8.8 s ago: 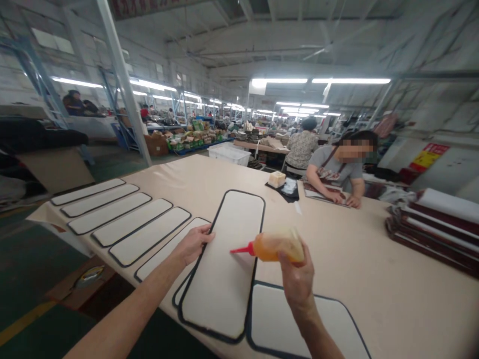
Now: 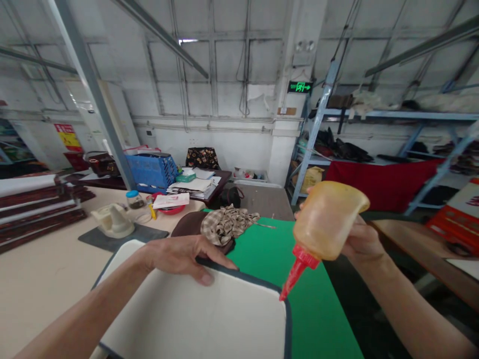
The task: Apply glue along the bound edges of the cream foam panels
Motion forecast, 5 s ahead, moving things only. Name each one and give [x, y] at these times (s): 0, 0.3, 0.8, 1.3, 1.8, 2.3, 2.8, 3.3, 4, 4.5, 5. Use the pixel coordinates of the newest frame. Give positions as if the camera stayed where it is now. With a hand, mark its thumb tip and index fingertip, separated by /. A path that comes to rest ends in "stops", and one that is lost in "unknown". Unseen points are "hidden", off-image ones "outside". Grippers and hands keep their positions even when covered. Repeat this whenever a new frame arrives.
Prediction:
glue squeeze bottle with red nozzle: [326, 221] [341, 223] [350, 225] [348, 231] [318, 240] [294, 246] [287, 244] [290, 247] [274, 247] [254, 256] [238, 268]
cream foam panel with dark binding: [196, 317] [230, 317] [249, 315] [227, 327] [173, 350] [138, 354] [127, 341] [146, 320] [147, 322] [143, 329] [136, 341]
left hand: [220, 286]/[242, 278] [249, 285]/[263, 277] [266, 283]/[273, 276] [241, 283]/[256, 274] [193, 287]/[219, 269] [159, 287]/[190, 266] [141, 282]/[172, 258] [144, 277]/[165, 251] [138, 283]/[154, 255] [124, 287]/[139, 259] [118, 288]/[130, 263]
right hand: [339, 223]/[313, 193] [359, 224]/[325, 193] [360, 226]/[339, 202] [355, 234]/[350, 218] [325, 244]/[316, 222] [299, 250]/[294, 222] [288, 248]/[293, 231] [291, 253]/[302, 233] [273, 252]/[279, 244] [255, 262]/[259, 254] [239, 275]/[246, 258]

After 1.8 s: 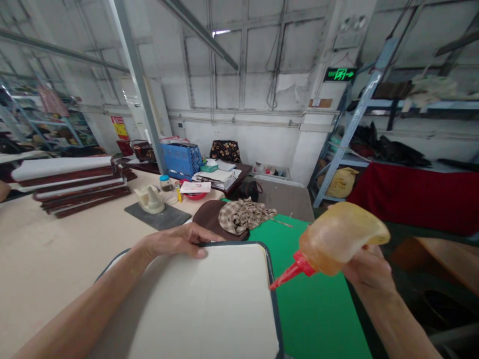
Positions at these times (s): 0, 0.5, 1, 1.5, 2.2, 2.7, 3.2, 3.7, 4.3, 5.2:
glue squeeze bottle with red nozzle: [338, 238] [310, 240] [302, 237] [305, 240] [288, 238] [267, 243] [251, 251] [253, 256] [253, 263] [262, 263]
cream foam panel with dark binding: [191, 302] [165, 299] [157, 289] [171, 278] [172, 280] [168, 285] [163, 292] [165, 292] [172, 279] [173, 256]
left hand: [210, 258]/[234, 249] [183, 253]/[208, 242] [169, 246]/[194, 233] [171, 244]/[188, 227] [167, 248]/[180, 229] [156, 248]/[168, 230] [152, 248]/[161, 233] [155, 244]/[162, 232] [159, 236]/[162, 227] [151, 231]/[151, 225]
right hand: [346, 243]/[339, 220] [315, 243]/[313, 216] [303, 241]/[310, 226] [305, 246]/[320, 230] [286, 243]/[294, 236] [267, 249]/[272, 243] [251, 256]/[259, 244] [252, 263]/[262, 242] [251, 272]/[262, 243] [259, 269]/[271, 249]

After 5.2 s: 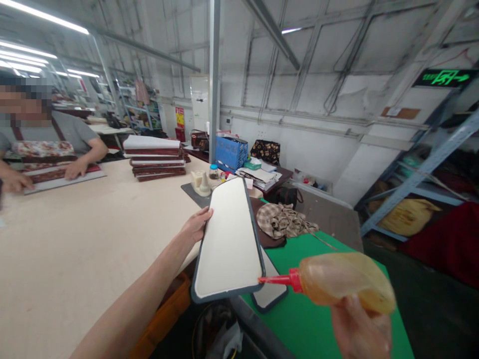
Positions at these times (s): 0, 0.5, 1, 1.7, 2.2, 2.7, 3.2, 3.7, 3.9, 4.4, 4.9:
glue squeeze bottle with red nozzle: [343, 281] [326, 285] [284, 265] [315, 272] [341, 257] [374, 239] [379, 246] [390, 260] [392, 268] [397, 273] [395, 278]
cream foam panel with dark binding: [228, 239] [235, 228] [249, 230] [279, 233] [254, 247] [228, 264] [227, 269] [228, 269] [227, 268] [225, 263] [223, 255]
right hand: [344, 288]/[353, 271] [324, 287]/[339, 282] [299, 270]/[289, 263] [327, 275]/[314, 267] unknown

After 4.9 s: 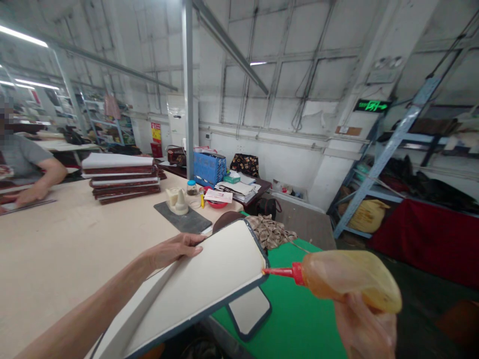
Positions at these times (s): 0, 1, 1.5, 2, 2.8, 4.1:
glue squeeze bottle with red nozzle: [348, 279] [327, 262] [318, 256] [306, 267] [291, 285] [285, 257]
cream foam panel with dark binding: [193, 282] [206, 281] [212, 284] [209, 286] [206, 277] [217, 278]
left hand: [204, 252]/[220, 247] [209, 250]/[219, 248] [213, 249]/[219, 249] [214, 247]/[218, 249] [208, 239]/[210, 241] [215, 251]/[224, 240]

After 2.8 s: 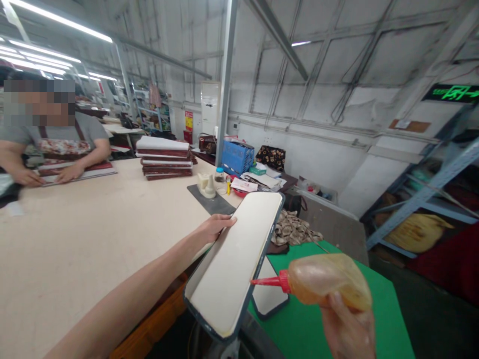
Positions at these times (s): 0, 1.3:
glue squeeze bottle with red nozzle: [326, 280] [318, 253]
cream foam panel with dark binding: [237, 254] [251, 257]
left hand: [242, 221]/[241, 224] [251, 233]/[257, 225]
right hand: [329, 286]/[331, 276] [317, 264]/[324, 253]

